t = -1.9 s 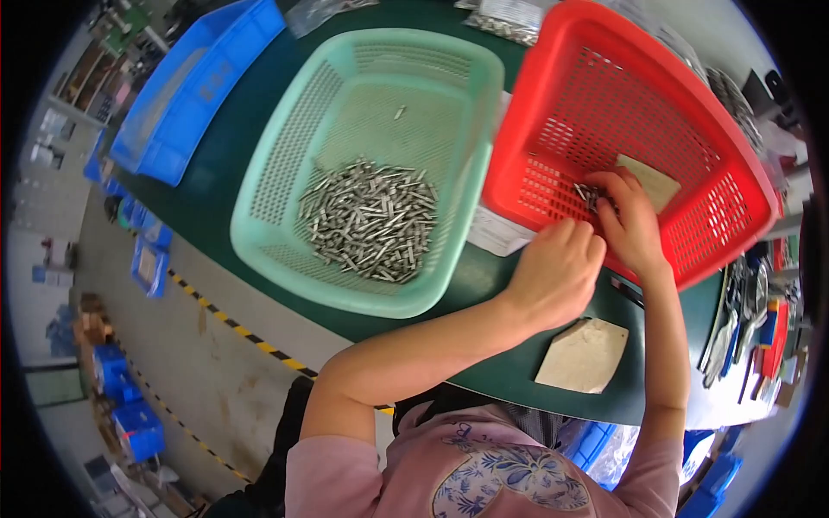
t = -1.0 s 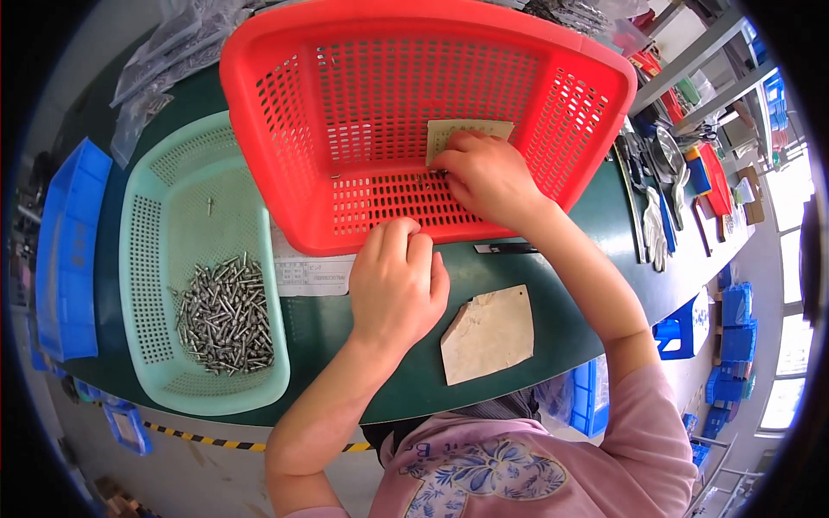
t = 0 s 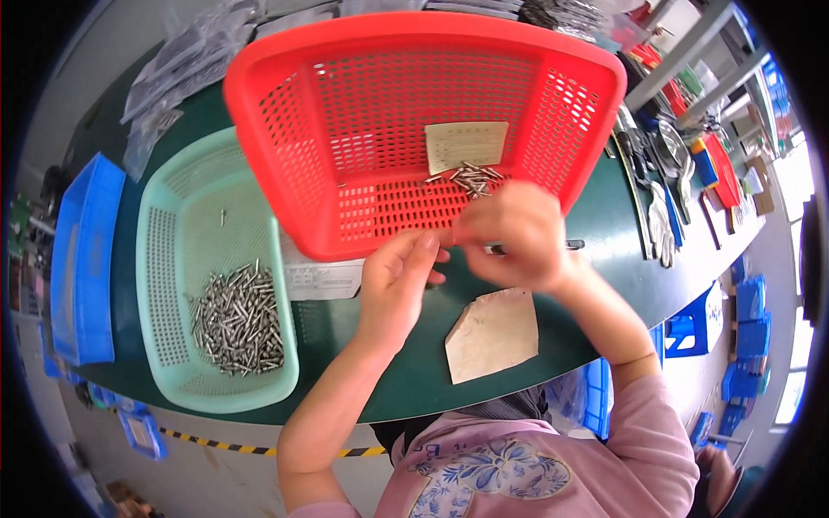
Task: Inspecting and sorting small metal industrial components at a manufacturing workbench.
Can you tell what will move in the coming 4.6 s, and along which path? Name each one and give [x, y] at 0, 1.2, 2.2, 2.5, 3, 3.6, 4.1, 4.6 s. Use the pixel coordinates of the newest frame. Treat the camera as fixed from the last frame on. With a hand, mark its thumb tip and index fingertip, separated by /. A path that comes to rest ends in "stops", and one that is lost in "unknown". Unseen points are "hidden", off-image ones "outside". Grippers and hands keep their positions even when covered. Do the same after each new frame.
first small bunch of metal pins: [435, 280] [480, 275] [468, 291] [465, 295] [466, 296] [477, 301] [470, 320] [479, 307]
left hand: [432, 239]/[442, 238] [452, 280]/[465, 287] [449, 292]/[456, 288] [448, 289]/[461, 291] [445, 281]/[467, 286] [451, 298]/[451, 274] [466, 311]/[478, 300] [448, 305]/[453, 271]
right hand: [469, 240]/[461, 229] [473, 302]/[474, 276] [468, 308]/[482, 281] [460, 313]/[461, 269] [462, 308]/[466, 267] [474, 320]/[468, 289] [469, 341]/[456, 309] [478, 323]/[473, 288]

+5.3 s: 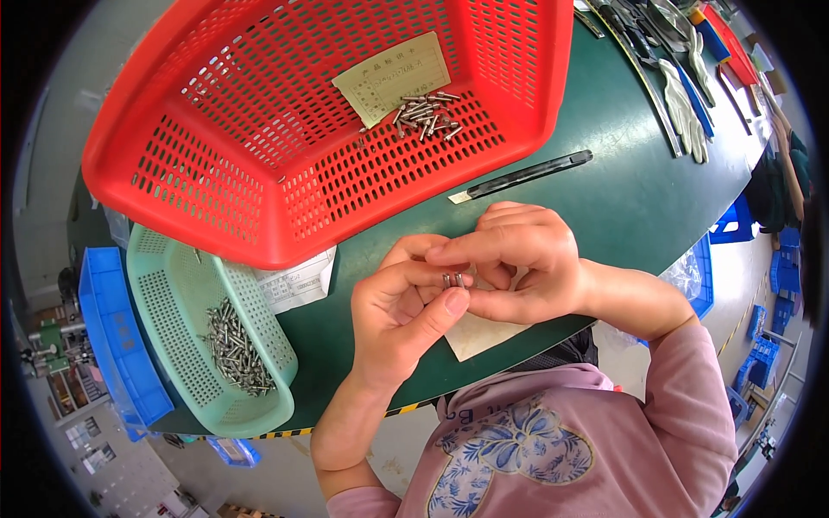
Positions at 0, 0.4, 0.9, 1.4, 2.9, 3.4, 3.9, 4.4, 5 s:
first small bunch of metal pins: [453, 280] [449, 281] [451, 280] [239, 357] hidden hidden hidden hidden hidden
second small bunch of metal pins: hidden hidden hidden hidden hidden [398, 263] [426, 252] [436, 265] [440, 289]
left hand: [458, 299]/[461, 280] [451, 297]/[464, 280] [453, 292]/[469, 273] [246, 345]/[232, 333] [349, 227]/[372, 206] [363, 238]/[392, 212] [395, 245]/[423, 230] [402, 262]/[408, 241] [430, 273]/[432, 266]
right hand: [461, 293]/[437, 254] [458, 290]/[432, 248] [461, 285]/[439, 238] [478, 162]/[458, 135] [406, 254]/[411, 241] [411, 278]/[412, 262] [439, 267]/[424, 234] [441, 294]/[426, 242] [444, 313]/[427, 268]

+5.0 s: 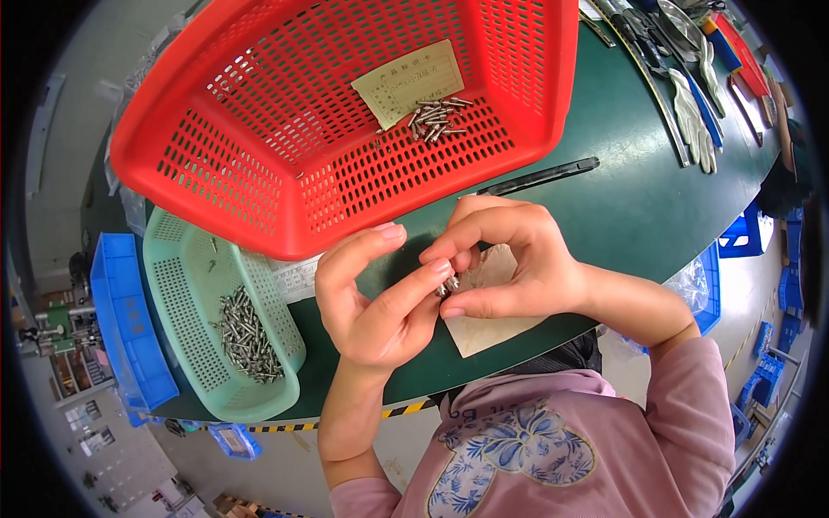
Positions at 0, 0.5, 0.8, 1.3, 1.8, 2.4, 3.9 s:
second small bunch of metal pins: [447, 284] [450, 264] [452, 269] [452, 270] [449, 281] [434, 262] hidden
left hand: [439, 269]/[440, 261] [421, 258]/[395, 221] [448, 287]/[457, 255] [450, 286]/[454, 266] [429, 265]/[438, 264] [427, 262]/[436, 260] [401, 229]/[395, 219]
right hand: [450, 307]/[436, 263] [453, 285]/[438, 240] [451, 283]/[441, 247] [457, 279]/[441, 249] [460, 271]/[450, 247] [449, 292]/[460, 289] [458, 131]/[440, 122]

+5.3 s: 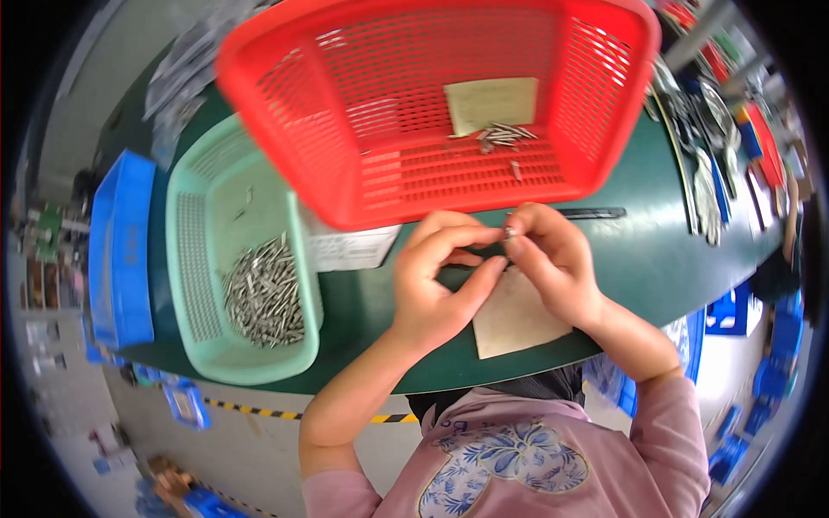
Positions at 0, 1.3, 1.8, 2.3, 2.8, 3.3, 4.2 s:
third small bunch of metal pins: [509, 234] [465, 249] [462, 251] [471, 262] [481, 273] [493, 270] [544, 230]
left hand: [499, 263]/[495, 236] [471, 252]/[470, 246] [461, 247]/[456, 246] [443, 264]/[452, 242] [457, 266]/[477, 258] [471, 259]/[489, 248] [523, 224]/[525, 222]
right hand: [509, 242]/[509, 239] [474, 260]/[478, 258] [475, 264]/[464, 253] [475, 278]/[473, 256] [482, 284]/[487, 248] [494, 272]/[502, 245] [554, 237]/[569, 215]

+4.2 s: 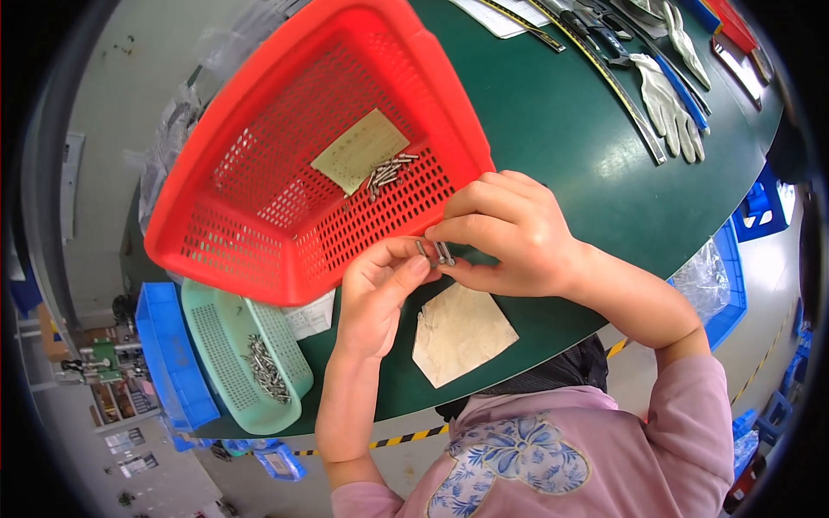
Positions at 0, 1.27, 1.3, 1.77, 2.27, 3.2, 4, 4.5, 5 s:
third small bunch of metal pins: [438, 254] [407, 315] [405, 315] [407, 323] [408, 340] [396, 323] [409, 327] [407, 315] [403, 322]
left hand: [416, 256]/[422, 250] [386, 309]/[419, 313] [383, 307]/[417, 313] [390, 307]/[381, 307] [406, 326]/[398, 321] [404, 323]/[397, 306] [407, 326]/[401, 306] [385, 319]/[393, 291] [411, 333]/[425, 318]
right hand: [452, 255]/[447, 234] [405, 324]/[376, 295] [404, 325]/[376, 295] [405, 339]/[380, 304] [406, 359]/[380, 323] [402, 357]/[390, 325] [398, 349]/[388, 324] [404, 328]/[379, 294] [404, 327]/[379, 294]

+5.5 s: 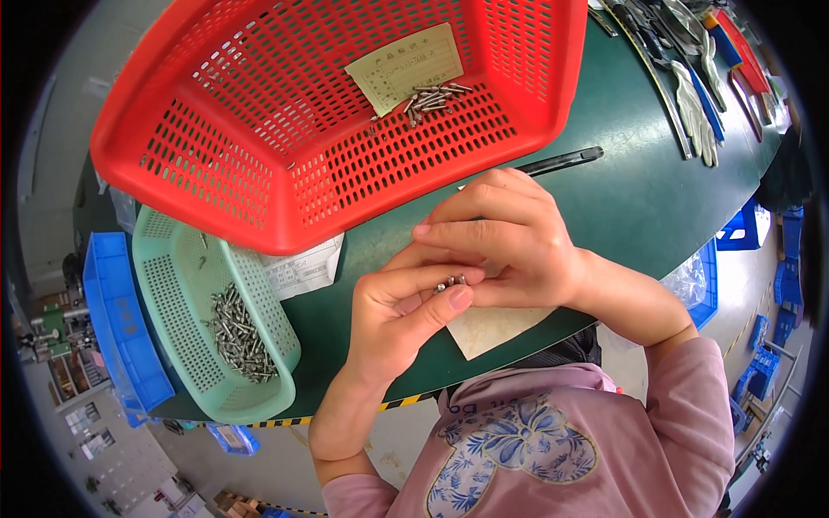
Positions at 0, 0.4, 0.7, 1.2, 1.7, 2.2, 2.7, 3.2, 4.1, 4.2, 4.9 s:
third small bunch of metal pins: [451, 282] [474, 312] [479, 310] [254, 329] hidden hidden hidden hidden hidden hidden hidden
fourth small bunch of metal pins: hidden hidden hidden hidden hidden hidden [434, 199] [389, 205] [445, 247] [447, 247] [455, 246]
left hand: [464, 294]/[479, 271] [465, 296]/[486, 273] [472, 283]/[489, 264] [257, 317]/[245, 301] [347, 260]/[324, 233] [396, 210]/[387, 196] [426, 220]/[424, 200] [401, 210]/[402, 200] [419, 239]/[445, 234] [419, 238]/[445, 233] [411, 253]/[407, 228]
right hand: [442, 288]/[427, 231] [452, 271]/[430, 206] [460, 257]/[431, 206] [464, 208]/[451, 178] [446, 111]/[446, 102] [445, 111]/[455, 103] [445, 221]/[453, 209] [453, 109]/[460, 102] [447, 273]/[424, 225] [447, 266]/[429, 223] [457, 265]/[448, 228]

